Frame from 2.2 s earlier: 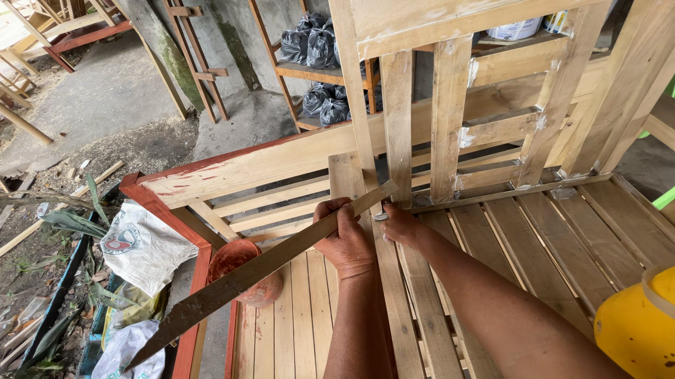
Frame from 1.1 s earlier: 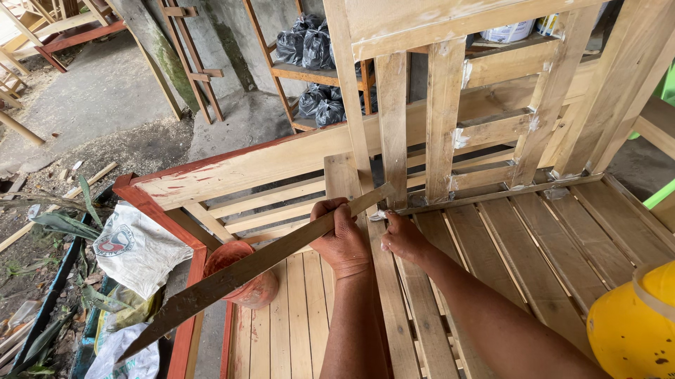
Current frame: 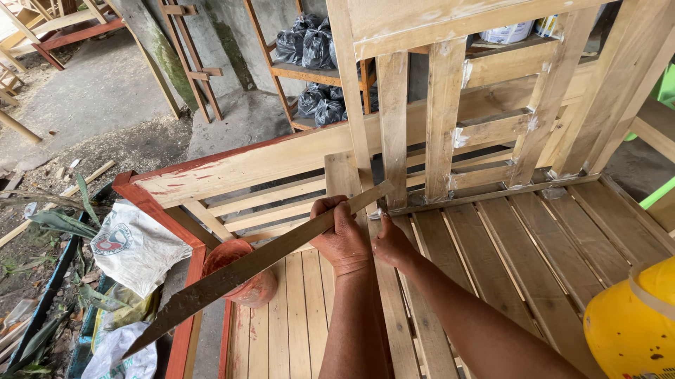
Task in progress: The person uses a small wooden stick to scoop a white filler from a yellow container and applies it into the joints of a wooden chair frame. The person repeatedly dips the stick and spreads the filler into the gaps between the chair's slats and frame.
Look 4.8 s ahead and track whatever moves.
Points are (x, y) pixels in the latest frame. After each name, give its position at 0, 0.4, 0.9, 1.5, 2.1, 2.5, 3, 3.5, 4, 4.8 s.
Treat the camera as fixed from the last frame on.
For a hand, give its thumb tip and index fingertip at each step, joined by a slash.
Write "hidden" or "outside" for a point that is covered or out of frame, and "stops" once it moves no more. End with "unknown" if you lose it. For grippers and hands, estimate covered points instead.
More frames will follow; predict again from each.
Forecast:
long pointed wooden stick: (258, 261) (259, 260) (259, 260) (260, 260) (261, 258) (260, 258) (259, 256) (261, 257) (275, 235) (290, 227)
left hand: (342, 206)/(345, 202) (342, 206)/(346, 201) (342, 206)/(346, 202) (342, 206)/(346, 201) (343, 205)/(348, 201) (344, 206)/(347, 200) (344, 205)/(348, 201) (344, 205)/(348, 202) (360, 200)/(364, 198) (371, 197)/(376, 196)
right hand: (374, 242)/(383, 209) (345, 243)/(370, 216) (349, 235)/(365, 231) (343, 233)/(342, 224) (357, 224)/(351, 222) (392, 233)/(390, 221) (384, 224)/(386, 226) (389, 223)/(391, 216) (391, 221)/(389, 223) (438, 201)/(445, 188)

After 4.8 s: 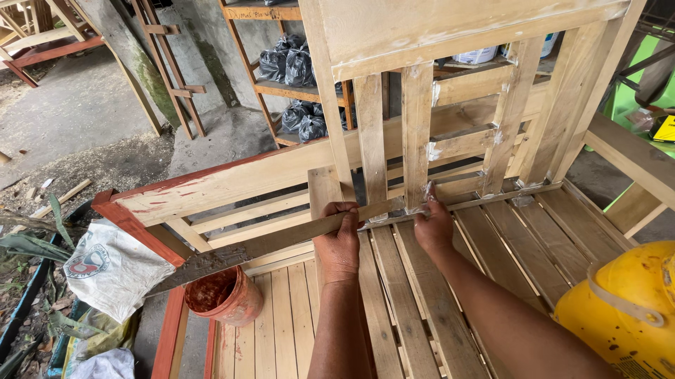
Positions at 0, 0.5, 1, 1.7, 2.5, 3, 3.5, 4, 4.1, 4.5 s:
long pointed wooden stick: (274, 241) (274, 240) (274, 238) (276, 235) (292, 242) (301, 214) (371, 154) (624, 80) (639, 116) (647, 168)
left hand: (353, 210)/(357, 208) (353, 211)/(358, 209) (354, 211)/(358, 209) (354, 210)/(358, 207) (360, 222)/(362, 219) (386, 211)/(389, 208) (497, 162)/(503, 159) (660, 209)/(643, 199) (645, 235)/(629, 216) (637, 246)/(620, 231)
right hand: (417, 211)/(424, 199) (420, 211)/(429, 186) (428, 214)/(431, 210) (422, 201)/(421, 183) (421, 223)/(419, 203) (477, 227)/(459, 218) (612, 216)/(589, 205) outside outside outside/(668, 204)

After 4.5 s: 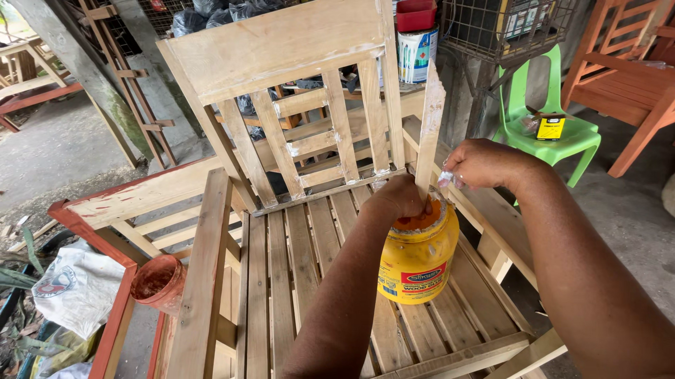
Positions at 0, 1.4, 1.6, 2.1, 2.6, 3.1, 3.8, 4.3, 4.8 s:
long pointed wooden stick: (426, 153) (267, 134) (270, 130) (270, 129) (268, 134) (242, 150) (215, 212) (219, 229) (203, 232)
left hand: (427, 207)/(422, 198) (338, 151)/(339, 144) (345, 149)/(345, 142) (345, 147)/(346, 141) (342, 153)/(343, 148) (314, 162)/(316, 156) (254, 206)/(260, 202) (259, 230)/(263, 224) (264, 246)/(264, 239)
right hand: (458, 176)/(444, 177) (433, 181)/(427, 184) (435, 183)/(431, 185) (435, 185)/(432, 184) (445, 190)/(424, 182) (423, 191)/(406, 186) (374, 216)/(365, 208) (360, 246)/(355, 238) (357, 260)/(344, 250)

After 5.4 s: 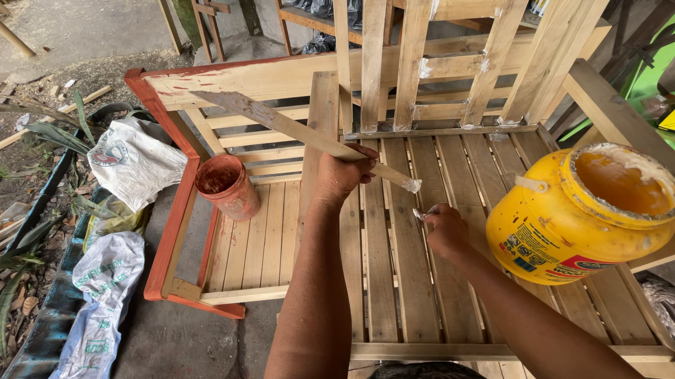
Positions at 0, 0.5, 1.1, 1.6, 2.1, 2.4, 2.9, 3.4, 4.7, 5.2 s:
right hand: (435, 231)/(422, 219) (428, 226)/(423, 223) (436, 232)/(415, 217) (434, 224)/(420, 213) (436, 235)/(419, 226) (436, 240)/(426, 236) (441, 239)/(427, 229) (443, 221)/(431, 200) (445, 256)/(429, 249) (444, 258)/(423, 243)

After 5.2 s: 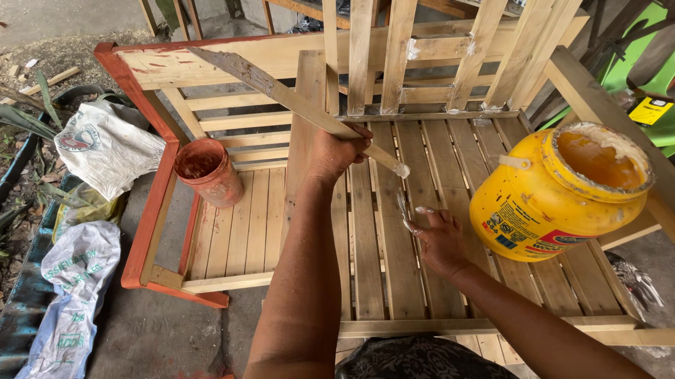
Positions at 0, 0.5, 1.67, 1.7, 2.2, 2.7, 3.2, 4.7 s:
right hand: (426, 238)/(406, 224) (425, 219)/(401, 204) (424, 228)/(406, 216) (424, 227)/(406, 215) (414, 208)/(395, 193) (409, 195)/(390, 184) (406, 202)/(395, 194) (417, 194)/(401, 190)

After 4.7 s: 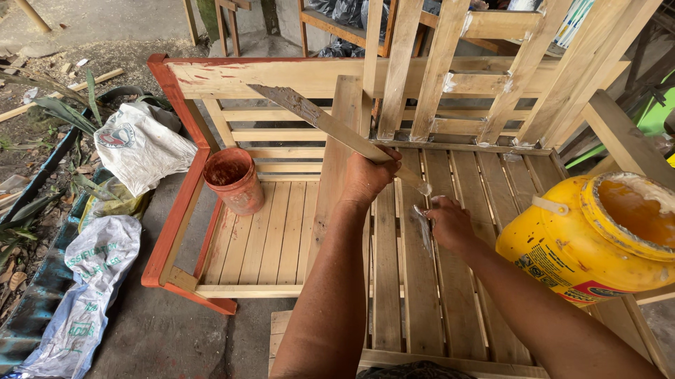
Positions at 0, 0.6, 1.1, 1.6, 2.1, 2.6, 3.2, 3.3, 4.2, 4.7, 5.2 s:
right hand: (440, 223)/(423, 217) (441, 225)/(425, 214) (445, 248)/(426, 233) (445, 260)/(429, 251) (448, 258)/(432, 249) (449, 269)/(425, 249) (443, 239)/(428, 222) (443, 235)/(430, 222) (447, 257)/(433, 251) (445, 266)/(431, 255) (441, 247)/(436, 242)

